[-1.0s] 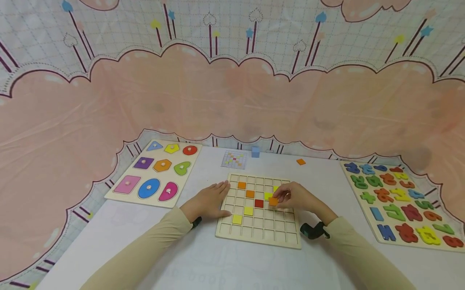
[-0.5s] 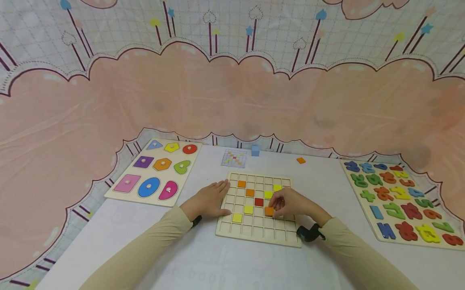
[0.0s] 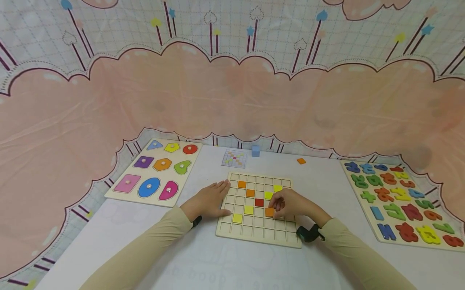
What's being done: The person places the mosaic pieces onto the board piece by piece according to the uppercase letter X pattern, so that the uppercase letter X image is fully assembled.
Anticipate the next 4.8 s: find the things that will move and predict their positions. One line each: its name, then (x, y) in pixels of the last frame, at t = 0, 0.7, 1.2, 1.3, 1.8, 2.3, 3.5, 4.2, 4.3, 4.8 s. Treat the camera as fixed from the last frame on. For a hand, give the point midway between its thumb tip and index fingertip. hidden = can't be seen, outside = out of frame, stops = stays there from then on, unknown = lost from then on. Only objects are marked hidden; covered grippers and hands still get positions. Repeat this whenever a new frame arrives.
right hand: (267, 213) (266, 213) (267, 212) (267, 213) (270, 205) (288, 175) (298, 158) (296, 165) (295, 166) (295, 168)

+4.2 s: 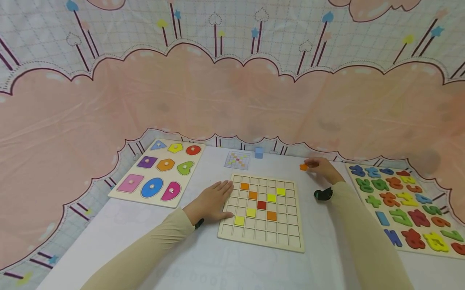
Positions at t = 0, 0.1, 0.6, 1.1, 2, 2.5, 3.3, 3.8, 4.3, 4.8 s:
orange square mosaic tile: (304, 168) (304, 169) (302, 170) (304, 171) (298, 182) (288, 199) (284, 225) stops
right hand: (300, 167) (299, 168) (298, 170) (299, 171) (293, 184) (283, 201) (280, 226) stops

